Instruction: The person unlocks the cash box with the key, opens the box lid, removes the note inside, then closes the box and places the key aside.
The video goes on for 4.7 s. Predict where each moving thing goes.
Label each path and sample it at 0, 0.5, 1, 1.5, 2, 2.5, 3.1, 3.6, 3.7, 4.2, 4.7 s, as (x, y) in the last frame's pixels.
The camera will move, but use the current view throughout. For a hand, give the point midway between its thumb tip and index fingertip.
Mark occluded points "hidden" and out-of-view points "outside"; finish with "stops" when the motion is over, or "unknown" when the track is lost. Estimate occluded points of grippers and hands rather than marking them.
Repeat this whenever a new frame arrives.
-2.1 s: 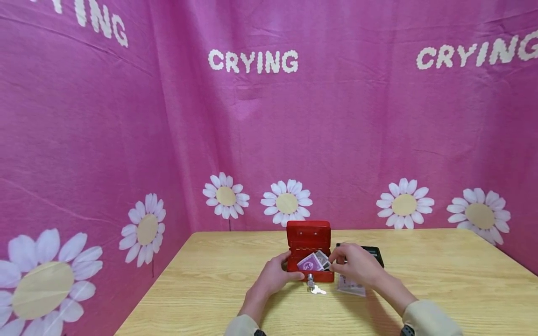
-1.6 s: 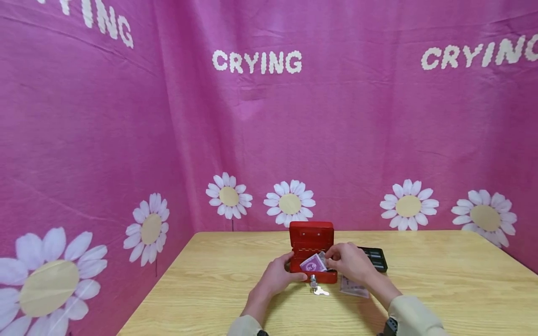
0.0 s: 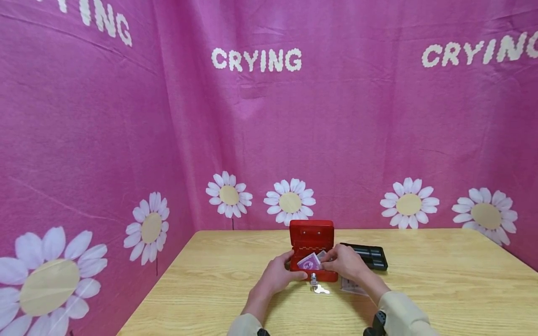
purple folded banknote: (309, 263) (309, 262) (313, 257) (316, 252) (321, 251) (335, 252) (350, 258) (365, 264) (368, 266) (381, 275) (388, 283)
right hand: (323, 261) (324, 262) (326, 259) (329, 253) (336, 252) (347, 254) (362, 259) (376, 265) (380, 266) (393, 274) (398, 277)

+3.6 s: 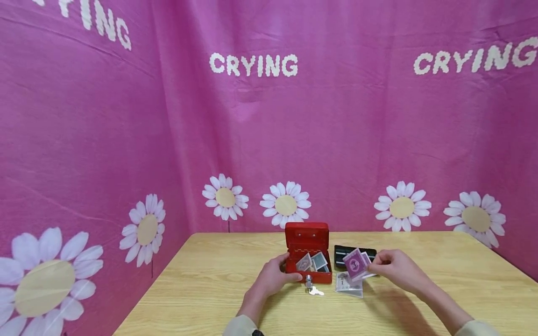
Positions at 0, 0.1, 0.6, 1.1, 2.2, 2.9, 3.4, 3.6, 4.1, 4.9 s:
purple folded banknote: (357, 264) (361, 266) (374, 275) (381, 282) stops
right hand: (370, 266) (373, 267) (386, 275) (391, 278) (361, 262) (334, 260) (327, 260) (324, 260) (316, 262) (312, 264)

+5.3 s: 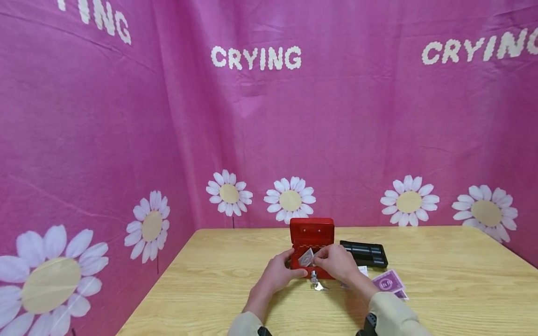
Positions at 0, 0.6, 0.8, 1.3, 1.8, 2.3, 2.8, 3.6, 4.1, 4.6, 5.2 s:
brown folded banknote: (307, 259) (302, 260) (301, 259) (306, 251) (315, 251) (325, 258) (332, 266) (346, 287) (354, 298) (359, 301) (358, 305)
right hand: (316, 259) (312, 258) (311, 258) (317, 251) (327, 252) (337, 259) (344, 268) (358, 287) (364, 292) (370, 295) (366, 285)

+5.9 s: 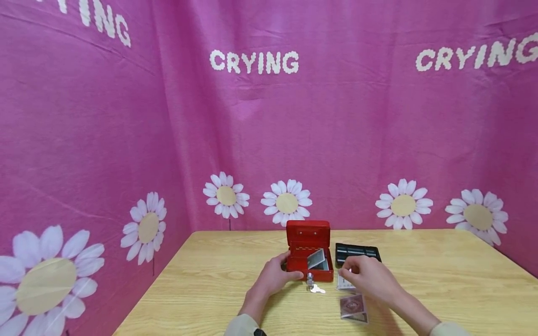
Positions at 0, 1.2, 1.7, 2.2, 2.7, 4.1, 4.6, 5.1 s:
right hand: (341, 270) (329, 260) (327, 259) (326, 260) (325, 259) (327, 253) (332, 255) (339, 261)

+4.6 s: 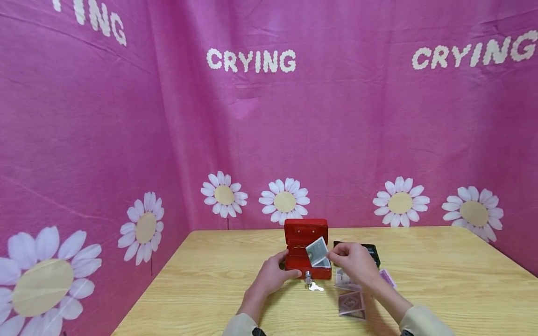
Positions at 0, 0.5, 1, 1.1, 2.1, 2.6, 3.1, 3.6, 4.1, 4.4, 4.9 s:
green folded banknote: (318, 253) (326, 258) (337, 266) (339, 267) (368, 292) (378, 300) (388, 307) (386, 313) stops
right hand: (330, 253) (337, 259) (346, 267) (349, 269) (376, 289) (386, 295) (390, 298) (387, 289) (373, 271) (367, 262) (365, 254)

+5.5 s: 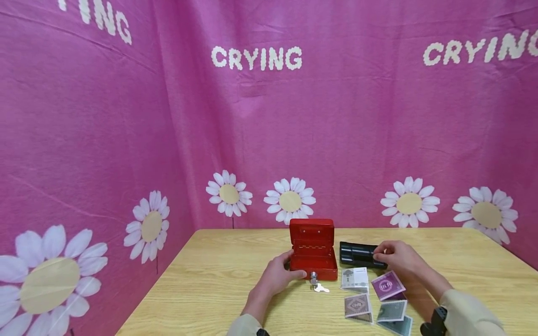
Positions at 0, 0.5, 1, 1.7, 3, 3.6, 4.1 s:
black plastic coin tray: (362, 255) (362, 255) (362, 255) (363, 256) (360, 255) (337, 255) (324, 255)
right hand: (372, 252) (373, 251) (375, 250) (376, 251) (372, 250) (351, 249) (339, 250)

